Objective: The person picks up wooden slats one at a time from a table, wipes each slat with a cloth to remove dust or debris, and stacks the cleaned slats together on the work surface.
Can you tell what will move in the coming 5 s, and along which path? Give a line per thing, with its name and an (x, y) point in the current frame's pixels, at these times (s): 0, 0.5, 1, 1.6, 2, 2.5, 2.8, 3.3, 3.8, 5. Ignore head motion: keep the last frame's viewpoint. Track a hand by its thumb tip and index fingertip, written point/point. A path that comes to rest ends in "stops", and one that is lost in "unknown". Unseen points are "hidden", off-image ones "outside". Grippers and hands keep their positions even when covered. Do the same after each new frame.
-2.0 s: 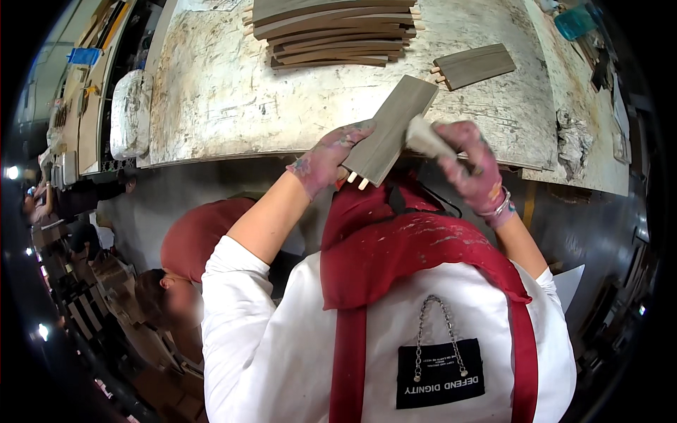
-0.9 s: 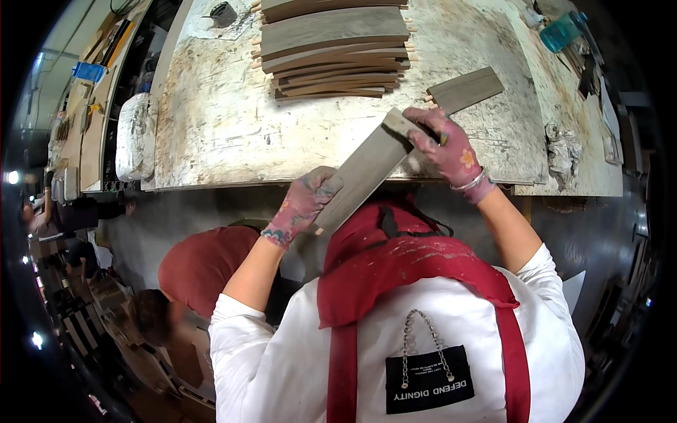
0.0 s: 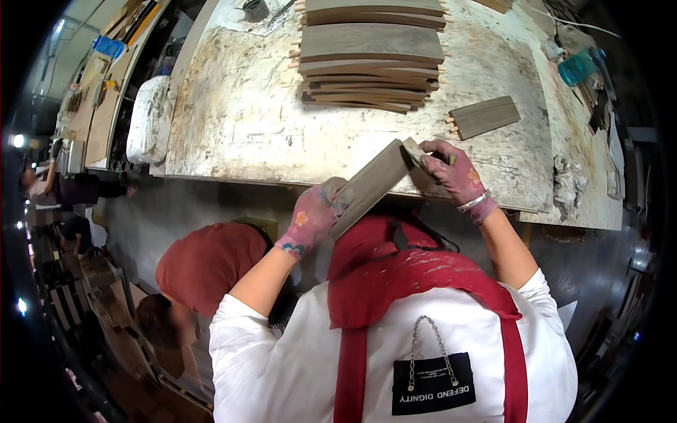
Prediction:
grey wooden slat with dowels: (368, 186) (342, 182) (349, 174) (333, 185) (300, 179) (374, 161) (374, 167) stops
sanding block: (417, 154) (420, 154) (365, 221) (396, 203) (453, 154) (471, 152) (475, 153) (274, 131) (263, 52) (481, 154)
left hand: (343, 202)/(344, 188) (325, 198)/(335, 186) (343, 196)/(360, 186) (323, 208)/(332, 187) (302, 197)/(302, 180) (359, 175)/(365, 162) (391, 228)/(394, 219) (328, 220)/(334, 201) (271, 227)/(270, 214) (326, 211)/(330, 205)
right hand: (425, 159)/(423, 152) (429, 167)/(426, 146) (394, 221)/(369, 207) (423, 202)/(402, 191) (463, 170)/(460, 145) (481, 165)/(477, 145) (486, 160)/(477, 147) (280, 132)/(279, 128) (273, 77)/(270, 62) (496, 159)/(481, 153)

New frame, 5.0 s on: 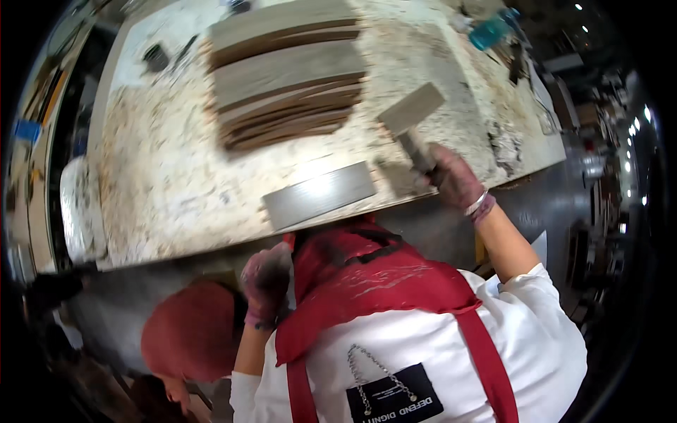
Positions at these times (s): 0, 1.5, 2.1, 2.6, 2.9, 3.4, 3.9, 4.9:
grey wooden slat with dowels: (411, 109) (411, 109) (411, 109) (418, 105) (417, 106) (404, 118) (409, 117) (391, 122)
sanding block: (416, 151) (380, 49) (447, 77) (434, 91) (437, 98) (430, 99) (431, 106) (375, 121)
left hand: (282, 258)/(284, 250) (320, 254)/(312, 246) (390, 170)/(391, 153) (405, 127)/(403, 101) (407, 125)/(405, 101) (431, 151)/(429, 132) (431, 152)/(431, 133) (428, 158)/(425, 148)
right hand: (433, 152)/(415, 149) (384, 52)/(383, 45) (458, 76)/(450, 71) (442, 88)/(435, 86) (445, 102)/(440, 97) (439, 102)/(431, 90) (442, 109)/(436, 99) (396, 125)/(382, 116)

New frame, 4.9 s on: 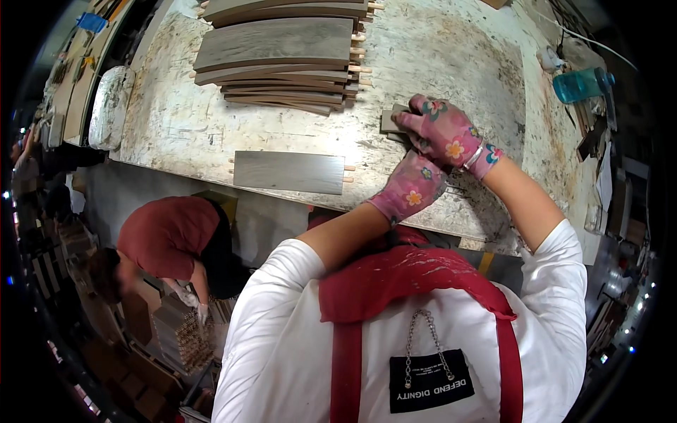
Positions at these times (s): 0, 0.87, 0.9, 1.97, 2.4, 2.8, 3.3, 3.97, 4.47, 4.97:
grey wooden slat with dowels: (415, 129) (442, 117) (441, 117) (441, 120) (439, 118) (429, 129) (428, 126) (465, 161) (167, 173) (146, 184)
sanding block: (397, 121) (527, 144) (523, 143) (407, 145) (510, 140) (474, 121) (435, 89) (512, 91) (159, 22) (222, 16)
left hand: (436, 186)/(440, 173) (440, 120)/(435, 98) (438, 118)/(436, 93) (433, 109)/(440, 96) (433, 109)/(436, 95) (460, 164)/(472, 149) (463, 176)/(472, 153) (449, 151)/(468, 134) (183, 196)/(153, 180) (156, 203)/(141, 187)
right hand: (420, 135)/(406, 118) (534, 148)/(532, 136) (531, 146)/(528, 135) (418, 161)/(410, 139) (513, 150)/(520, 133) (483, 137)/(483, 113) (443, 93)/(439, 72) (533, 107)/(521, 90) (180, 24)/(185, 6) (219, 37)/(224, 27)

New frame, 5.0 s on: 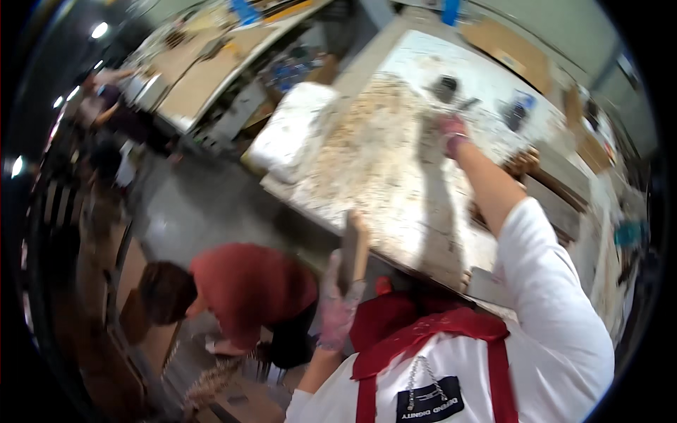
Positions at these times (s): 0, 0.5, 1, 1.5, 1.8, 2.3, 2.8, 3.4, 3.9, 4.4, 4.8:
grey wooden slat with dowels: (353, 254) (397, 222) (575, 310) (539, 315) (539, 315) (548, 311) (554, 294) (571, 279) (543, 299) stops
stained white cloth: hidden hidden (589, 337) (587, 298) (584, 278) (590, 285) (583, 311) (591, 307) (580, 276) (574, 264) (575, 296)
left hand: (365, 282)/(341, 251) (379, 252)/(417, 218) (578, 311)/(566, 317) (543, 315)/(536, 324) (543, 313)/(537, 325) (552, 297)/(552, 309) (558, 281)/(560, 294) (571, 270)/(572, 285) (544, 299)/(545, 286) (547, 302)/(545, 291) (548, 294)/(547, 287)
right hand: (435, 133)/(438, 124) (462, 275)/(453, 254) (586, 333)/(600, 327) (577, 299)/(584, 289) (571, 281)/(576, 270) (584, 284)/(588, 274) (575, 313)/(582, 302) (583, 313)/(590, 303) (572, 278)/(578, 268) (571, 267)/(577, 257) (562, 308)/(566, 296)

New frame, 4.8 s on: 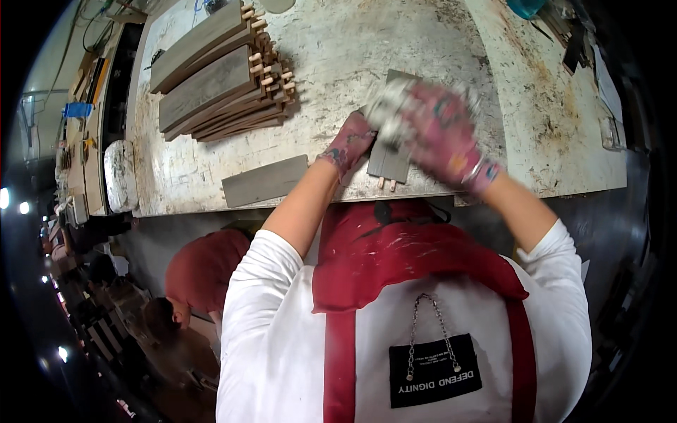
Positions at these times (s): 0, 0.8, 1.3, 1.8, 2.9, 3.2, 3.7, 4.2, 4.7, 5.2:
grey wooden slat with dowels: (394, 132) (395, 113) (407, 103) (387, 113) (404, 146) (385, 133) (385, 135) (388, 133) (364, 131) (267, 143)
stained white cloth: (397, 111) (439, 151) (499, 122) (499, 122) (499, 122) (477, 116) (451, 140) (459, 139) hidden hidden
left hand: (388, 125)/(390, 115) (390, 121)/(387, 119) (392, 123)/(394, 99) (358, 111)/(374, 110) (379, 142)/(403, 124) (385, 133)/(386, 127) (384, 140)/(387, 128) (387, 143)/(392, 127) (395, 149)/(395, 135) (224, 185)/(213, 155)
right hand: (402, 137)/(396, 116) (444, 178)/(436, 161) (447, 148)/(451, 111) (423, 172)/(420, 146) (452, 162)/(433, 144) (480, 109)/(486, 90) (444, 146)/(426, 131) (461, 137)/(448, 123) (450, 170)/(435, 134) (343, 169)/(318, 109)

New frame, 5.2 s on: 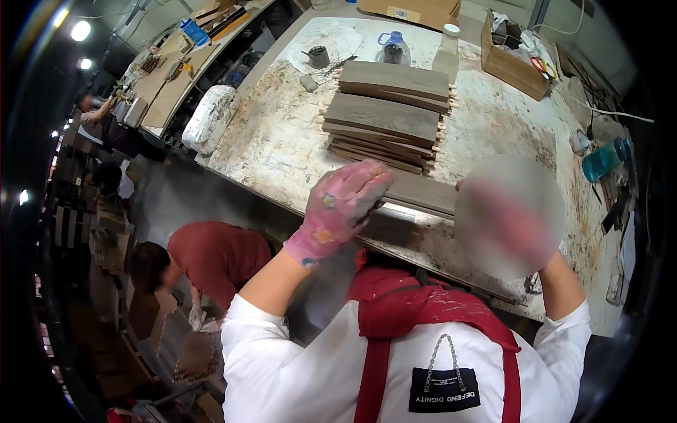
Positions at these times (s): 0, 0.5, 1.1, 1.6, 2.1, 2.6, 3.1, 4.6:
grey wooden slat with dowels: (383, 224) (383, 224) (383, 224) (383, 224) (419, 225) (440, 224) (451, 222) (448, 223)
grey wooden slat with dowels: (418, 194) (385, 155) (387, 110) stops
stained white cloth: hidden hidden hidden hidden (545, 255) (467, 221) (505, 240) (526, 222)
left hand: (372, 203)/(389, 176) (331, 153)/(334, 128) (344, 121)/(351, 92) (313, 210)/(330, 180) (375, 236)/(392, 199) (417, 243)/(422, 203) (417, 238)/(429, 200) (431, 233)/(440, 198)
right hand: (467, 239)/(468, 193) (456, 184)/(455, 151) (453, 121)/(456, 103) (488, 169)/(505, 143) (547, 253)/(561, 250) (455, 247)/(456, 222) (495, 253)/(494, 238) (515, 240)/(518, 217)

